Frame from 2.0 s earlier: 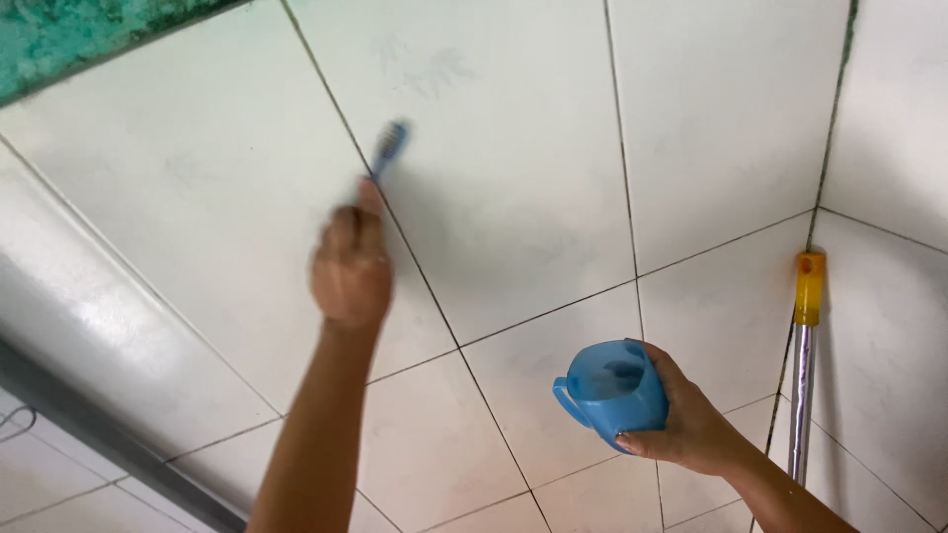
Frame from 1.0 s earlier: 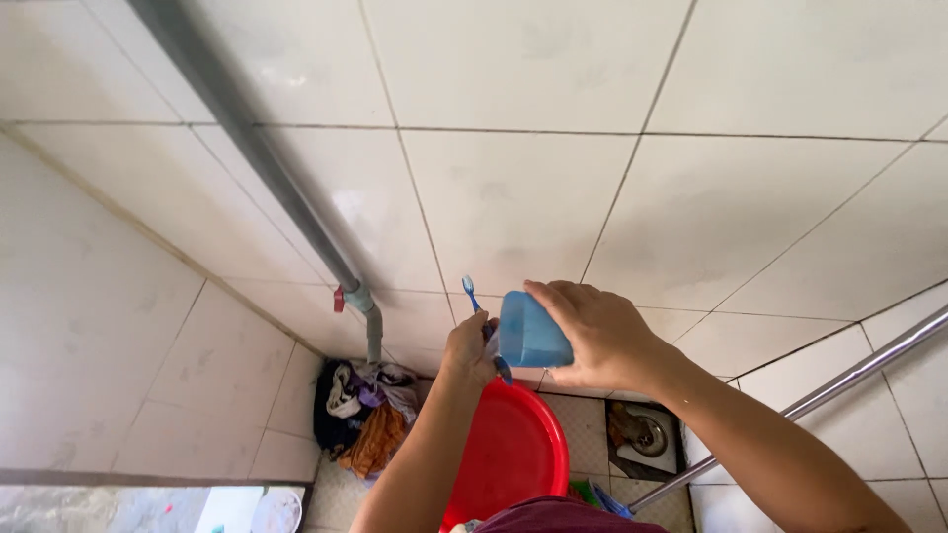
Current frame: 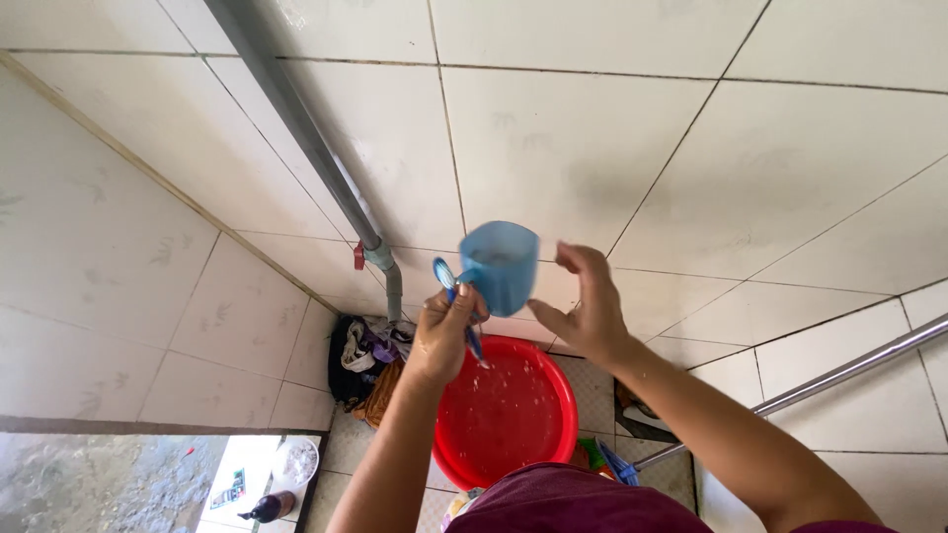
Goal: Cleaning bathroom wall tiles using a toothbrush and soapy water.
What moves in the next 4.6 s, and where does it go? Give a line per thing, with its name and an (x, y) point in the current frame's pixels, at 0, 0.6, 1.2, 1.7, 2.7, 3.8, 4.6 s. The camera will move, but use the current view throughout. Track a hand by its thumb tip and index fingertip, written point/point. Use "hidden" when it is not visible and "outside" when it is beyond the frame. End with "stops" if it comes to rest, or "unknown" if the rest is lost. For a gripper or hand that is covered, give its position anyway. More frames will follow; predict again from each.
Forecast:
blue toothbrush: (461, 312) (505, 283) (525, 336) outside (667, 231) (708, 239) (685, 305)
blue plastic cup with handle: (499, 266) (474, 284) (488, 320) (543, 298) (530, 338) (529, 344) (556, 355)
left hand: (466, 287)/(476, 316) (451, 317)/(433, 280) (474, 326)/(459, 310) (507, 287)/(503, 293) (493, 330)/(487, 338) (492, 341)/(486, 342) (520, 364)/(516, 353)
right hand: (531, 312)/(556, 250) (521, 329)/(520, 323) (544, 325)/(538, 326) (794, 86)/(816, 46) (674, 250)/(669, 231) (702, 266)/(700, 245) (722, 316)/(693, 298)

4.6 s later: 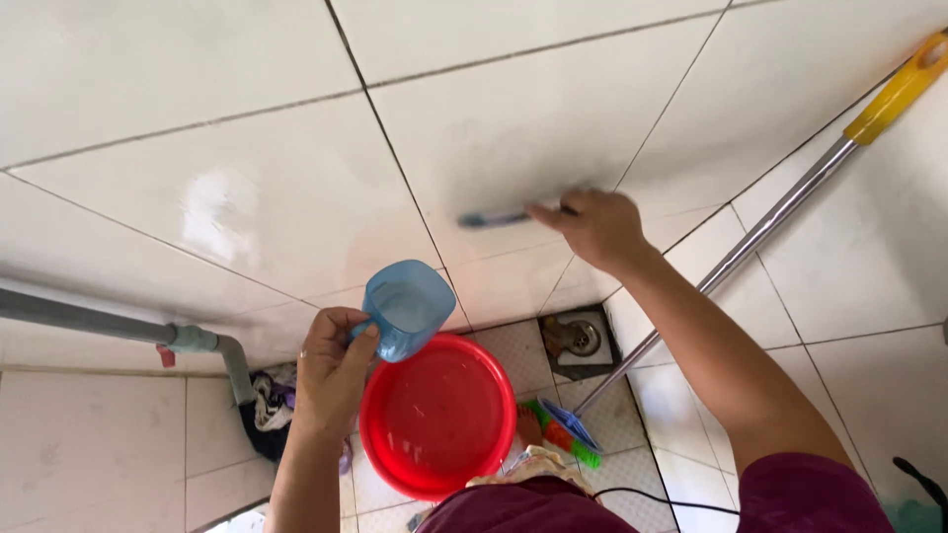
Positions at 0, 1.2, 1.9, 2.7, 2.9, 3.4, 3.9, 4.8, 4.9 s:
blue toothbrush: (526, 216) (391, 212) (499, 219) (439, 307) (435, 241) (456, 183) (427, 149) (429, 199) (422, 175)
blue plastic cup with handle: (407, 308) (328, 318) (386, 307) (393, 313) (388, 309) (369, 310) (376, 309) (348, 310) (337, 320)
left hand: (371, 329)/(367, 320) (311, 346)/(302, 342) (371, 328)/(362, 324) (395, 340)/(378, 340) (379, 339)/(371, 345) (364, 341)/(361, 347) (377, 341)/(372, 345) (351, 344)/(348, 345) (344, 356)/(343, 358)
right hand: (562, 215)/(529, 206) (422, 230)/(398, 208) (515, 211)/(486, 212) (447, 299)/(450, 293) (457, 242)/(442, 240) (481, 187)/(461, 186) (452, 162)/(433, 160) (460, 218)/(438, 207) (450, 194)/(421, 185)

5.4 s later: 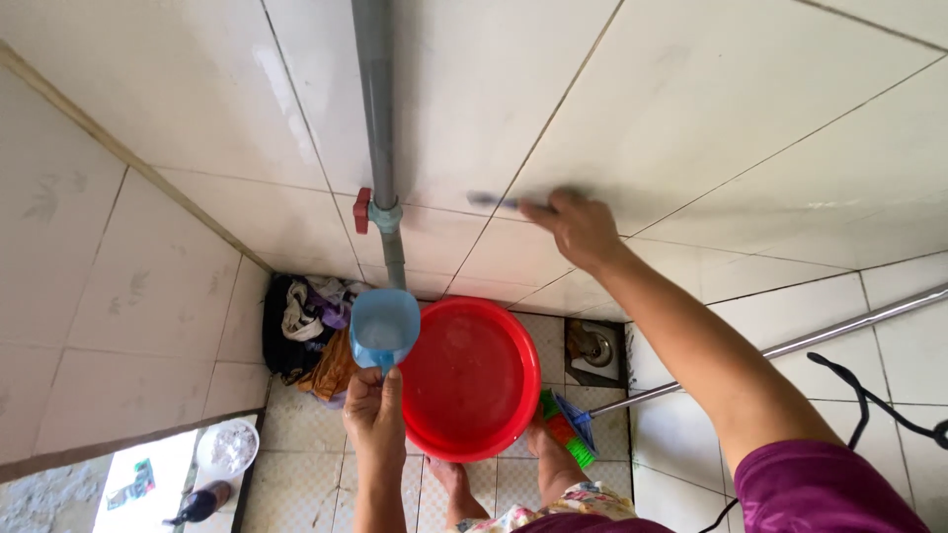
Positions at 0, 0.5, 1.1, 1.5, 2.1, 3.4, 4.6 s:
blue toothbrush: (521, 206) (558, 170) (608, 246) (594, 312) (639, 222) (618, 278) (751, 190)
blue plastic cup with handle: (385, 327) (392, 321) (482, 285) (521, 289) (481, 321) (566, 309) (614, 313)
left hand: (392, 376)/(390, 378) (391, 370)/(385, 368) (481, 331)/(466, 327) (551, 336)/(538, 329) (466, 365)/(460, 363) (576, 355)/(548, 345) (594, 357)/(580, 353)
right hand: (553, 208)/(523, 196) (585, 182)/(566, 182) (628, 272)/(615, 265) (611, 315)/(596, 325) (668, 225)/(639, 221) (636, 293)/(614, 276) (730, 220)/(767, 191)

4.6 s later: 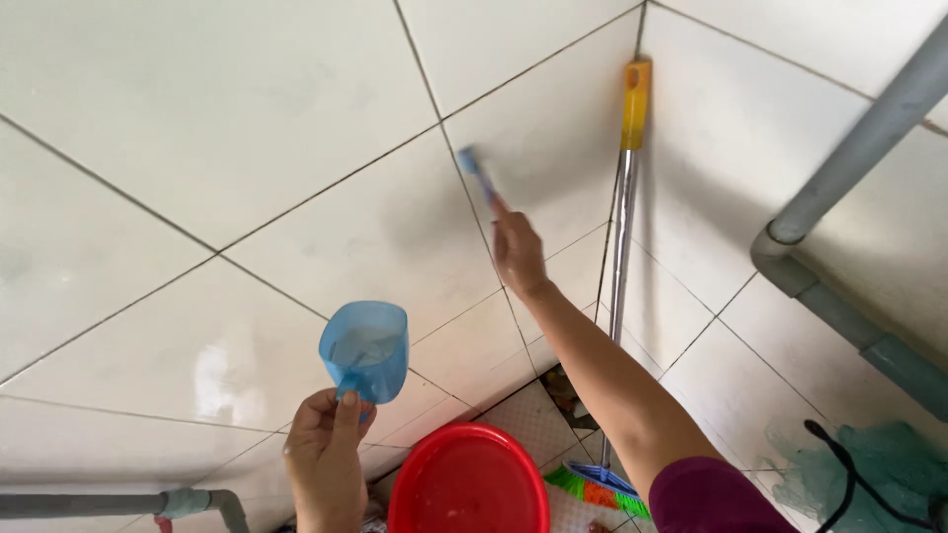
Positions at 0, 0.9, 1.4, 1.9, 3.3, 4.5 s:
blue toothbrush: (489, 192) (537, 196) (533, 229) (486, 240) (379, 49) (478, 333)
blue plastic cup with handle: (364, 351) (438, 333) (418, 371) (418, 341) (349, 410) (408, 384)
left hand: (345, 393)/(349, 392) (423, 373)/(421, 374) (403, 413)/(398, 414) (407, 390)/(401, 390) (354, 451)/(354, 454) (441, 421)/(428, 419)
right hand: (494, 219)/(496, 188) (519, 230)/(544, 204) (510, 245)/(537, 224) (473, 266)/(487, 234) (389, 90)/(387, 42) (466, 325)/(461, 335)

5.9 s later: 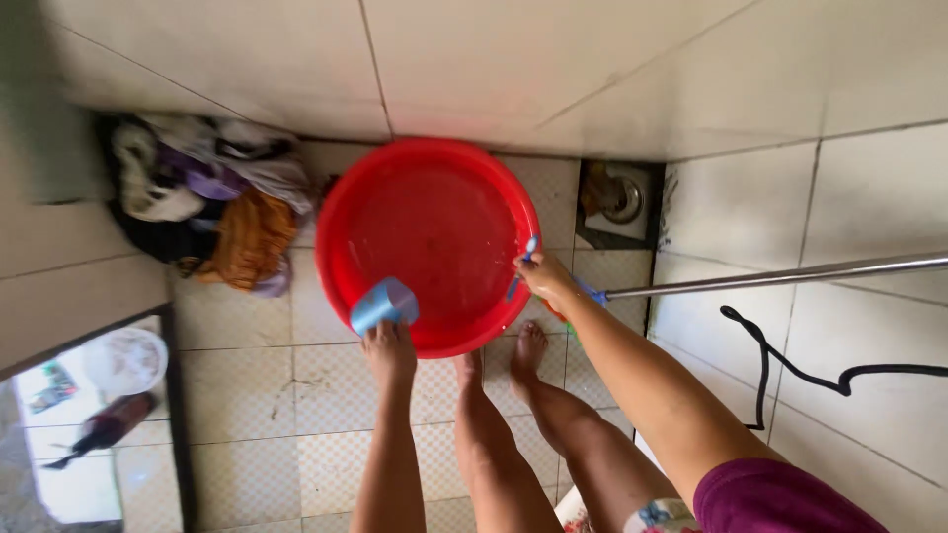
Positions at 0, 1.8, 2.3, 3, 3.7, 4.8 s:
blue toothbrush: (521, 268) hidden hidden hidden (311, 451) (311, 451)
blue plastic cup with handle: (385, 306) outside outside hidden hidden hidden
left hand: (403, 320)/(394, 325) outside outside unknown

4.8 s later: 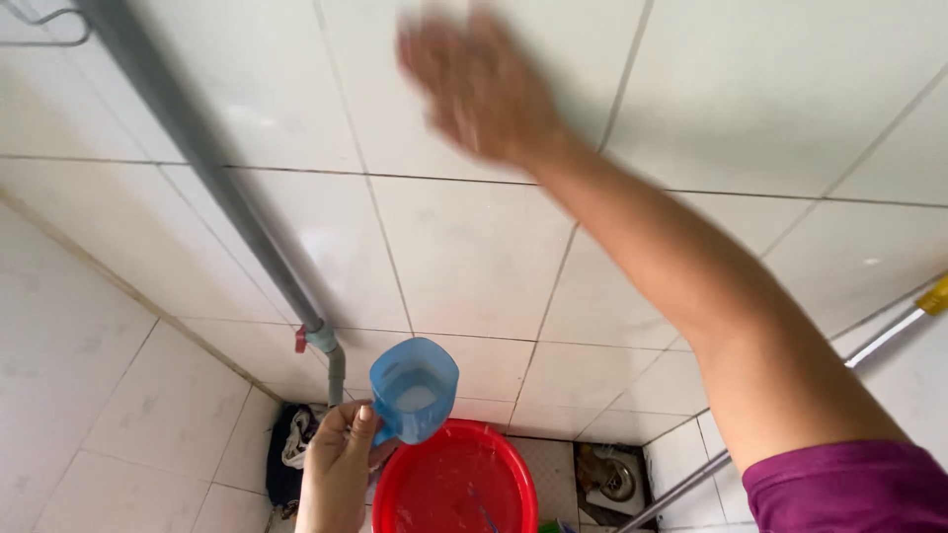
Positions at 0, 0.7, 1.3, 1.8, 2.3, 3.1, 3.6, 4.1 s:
blue plastic cup with handle: (413, 389) (373, 426) (397, 385) (420, 382) (471, 369) (475, 337) (488, 357) (523, 365)
left hand: (361, 411)/(377, 413) (331, 455)/(349, 456) (357, 408)/(365, 406) (379, 402)/(385, 403) (433, 375)/(433, 380) (441, 341)/(436, 346) (454, 361)/(454, 367) (487, 372)/(486, 378)
right hand: (434, 113)/(428, 77) (358, 209)/(328, 175) (427, 221)/(406, 177) (483, 253)/(463, 221) (641, 153)/(684, 105) (562, 222)/(547, 228) (561, 281)/(535, 270) (694, 154)/(746, 123)

